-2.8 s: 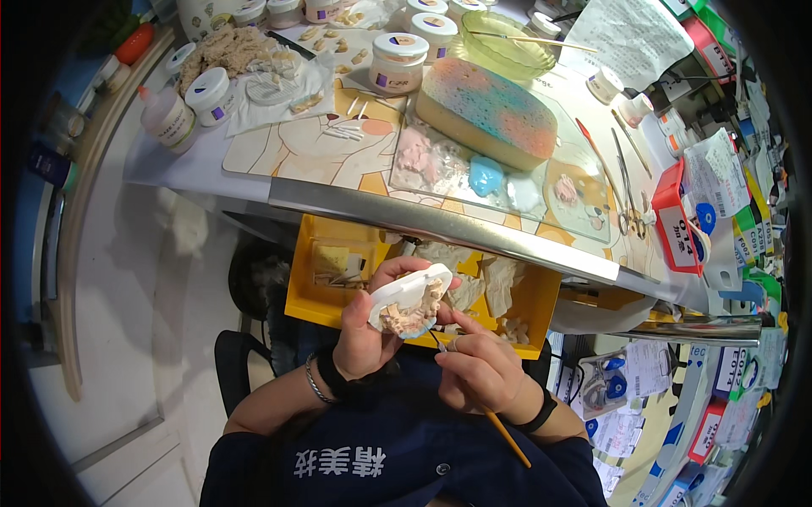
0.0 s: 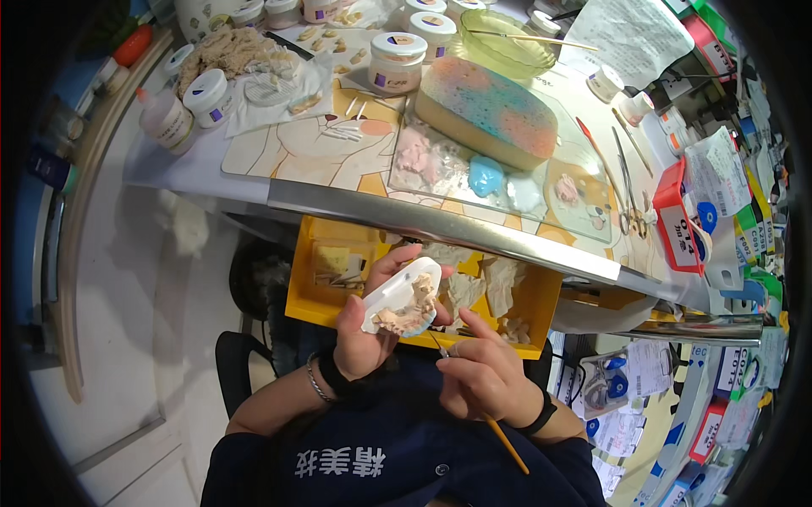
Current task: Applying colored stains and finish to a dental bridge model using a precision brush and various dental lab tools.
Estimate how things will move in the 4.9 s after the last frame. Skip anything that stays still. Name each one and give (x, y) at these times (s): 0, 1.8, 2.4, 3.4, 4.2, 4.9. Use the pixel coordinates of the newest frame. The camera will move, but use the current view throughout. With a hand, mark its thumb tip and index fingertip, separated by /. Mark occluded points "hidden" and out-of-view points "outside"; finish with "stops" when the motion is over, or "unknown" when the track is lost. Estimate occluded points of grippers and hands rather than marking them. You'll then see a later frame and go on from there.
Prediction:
white dental arch model: (403, 299) (402, 301) (402, 301) (402, 314) (399, 315) (349, 294)
orange-handled precision brush: (483, 409) hidden (474, 410) (482, 414) (478, 415) (598, 346)
left hand: (343, 294)/(421, 251) (349, 307)/(417, 256) (346, 303)/(415, 253) (370, 309)/(416, 261) (375, 324)/(404, 260) (298, 254)/(383, 244)

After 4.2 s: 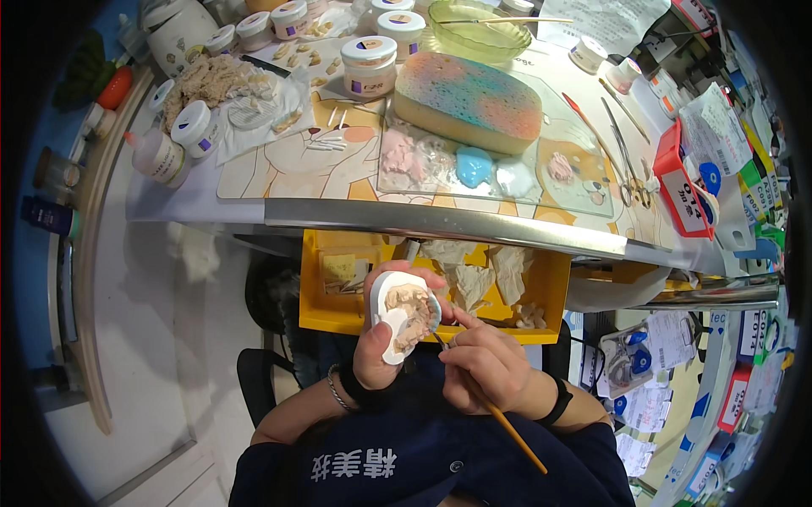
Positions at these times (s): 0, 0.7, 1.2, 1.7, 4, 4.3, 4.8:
white dental arch model: (405, 316) (354, 300) (216, 272) (192, 228) hidden hidden hidden
orange-handled precision brush: (492, 407) (608, 326) (633, 163) stops
left hand: (381, 327)/(405, 261) (300, 268)/(382, 247) (175, 259)/(216, 207) (168, 247)/(184, 191) unknown
right hand: (456, 361)/(449, 355) (583, 289)/(580, 268) (633, 204)/(641, 220) (659, 188)/(671, 204) (477, 289)/(478, 252) (514, 298)/(517, 274) (600, 314)/(599, 292)

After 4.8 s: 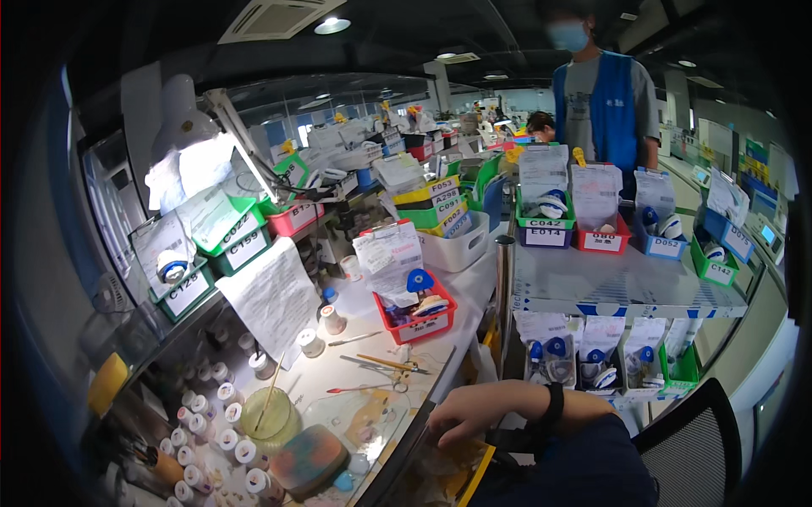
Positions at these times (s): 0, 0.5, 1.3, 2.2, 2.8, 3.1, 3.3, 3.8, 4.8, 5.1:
right hand: (446, 449)/(442, 436) (460, 415)/(459, 404) unknown

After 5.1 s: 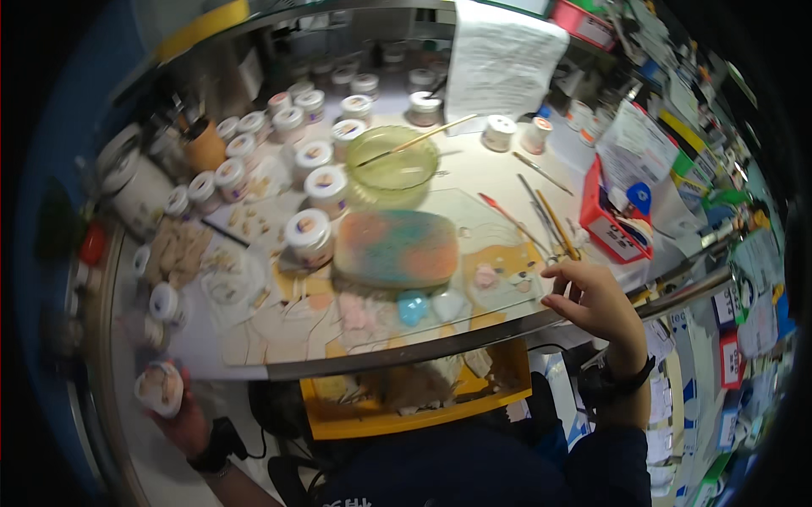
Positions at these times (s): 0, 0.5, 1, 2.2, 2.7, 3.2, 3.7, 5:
white dental arch model: (160, 388) (185, 390) (187, 362) (157, 357) (159, 353) stops
small blue-tinted dental bridge: (258, 299) (258, 299) (258, 299) (258, 299) (258, 299) (263, 299) (265, 303) (226, 249)
white tissue sheet: (239, 289) (239, 289) (239, 289) (239, 289) (239, 289) (239, 289) (239, 289) (255, 284)
left hand: (148, 411)/(150, 372) (217, 396)/(164, 374) (221, 367)/(166, 359) (183, 366)/(138, 344) (180, 367)/(139, 349) (176, 363)/(134, 347) (165, 387)/(114, 385) (244, 307)/(205, 261)
right hand: (549, 306)/(551, 282) (534, 342)/(528, 320) (389, 387)/(366, 360) (273, 394)/(256, 381) (293, 303)/(285, 279) (271, 286)/(299, 291) (283, 295)/(299, 294) (249, 242)/(248, 253)

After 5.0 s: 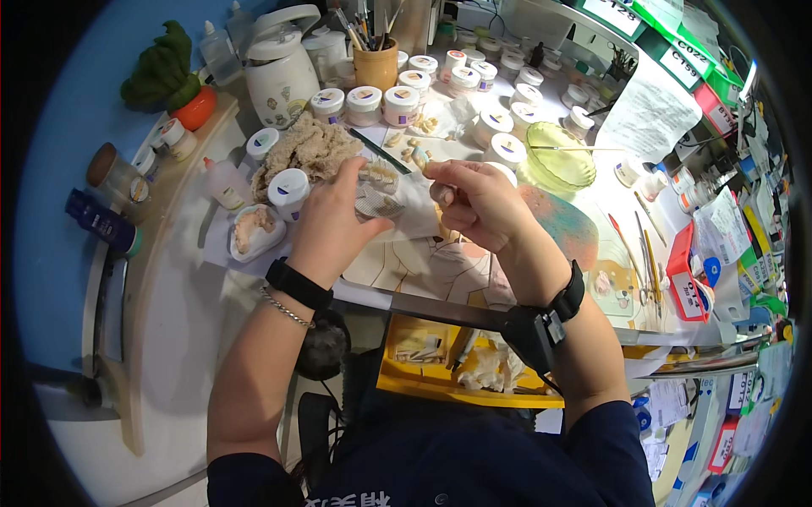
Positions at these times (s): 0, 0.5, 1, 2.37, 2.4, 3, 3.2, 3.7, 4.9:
round mesh firing tray: (377, 205) (381, 204) (388, 239) stops
small blue-tinted dental bridge: (421, 160) (427, 161) (398, 196) (409, 179) (409, 178) (390, 191) (380, 198) (372, 212) (378, 221)
white tissue sheet: (406, 208) (410, 207) (393, 214) (396, 211) (397, 211) (376, 208) stops
left hand: (385, 226)/(362, 165) (386, 219)/(367, 161) (400, 257)/(364, 170) (367, 216)/(364, 213) (368, 216)/(364, 213) (367, 237)/(352, 196) (355, 224)/(352, 178) (346, 225)/(340, 178) (352, 240)/(356, 193)
right hand: (438, 164)/(430, 174) (443, 170)/(434, 174) (407, 198)/(409, 205) (422, 181)/(426, 196) (423, 182)/(426, 196) (402, 192)/(403, 204) (394, 198)/(395, 209) (381, 214)/(391, 218) (390, 221)/(403, 210)

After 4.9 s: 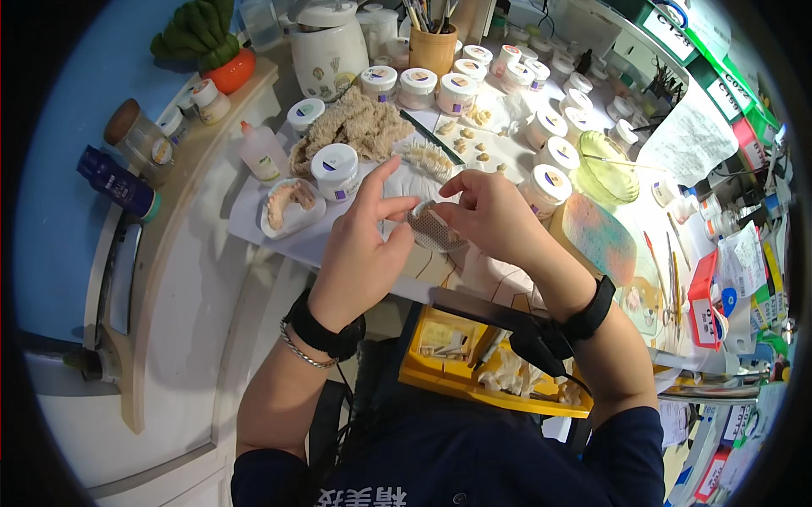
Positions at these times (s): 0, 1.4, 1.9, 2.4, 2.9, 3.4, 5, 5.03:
white dental arch model: (291, 208) (257, 226) (317, 278) (327, 273) (373, 265) (373, 284) (385, 284) (388, 285)
round mesh firing tray: (438, 227) (438, 227) (433, 232) (444, 267) (674, 294) (648, 209) (675, 202) (675, 202)
small blue-tinted dental bridge: (422, 209) (413, 214) (422, 215) (431, 252) (667, 276) (646, 199) (675, 193) (675, 193)
left hand: (399, 227)/(408, 178) (270, 254)/(210, 204) (329, 309)/(260, 237) (340, 311)/(276, 228) (367, 292)/(316, 214) (368, 309)/(311, 252) (387, 319)/(346, 240) (386, 321)/(348, 241)
right hand: (439, 212)/(450, 201) (540, 374)/(540, 341) (442, 267)/(456, 235) (458, 298)/(468, 273) (652, 312)/(666, 296) (640, 226)/(646, 218) (532, 324)/(539, 291) (553, 328)/(563, 293)

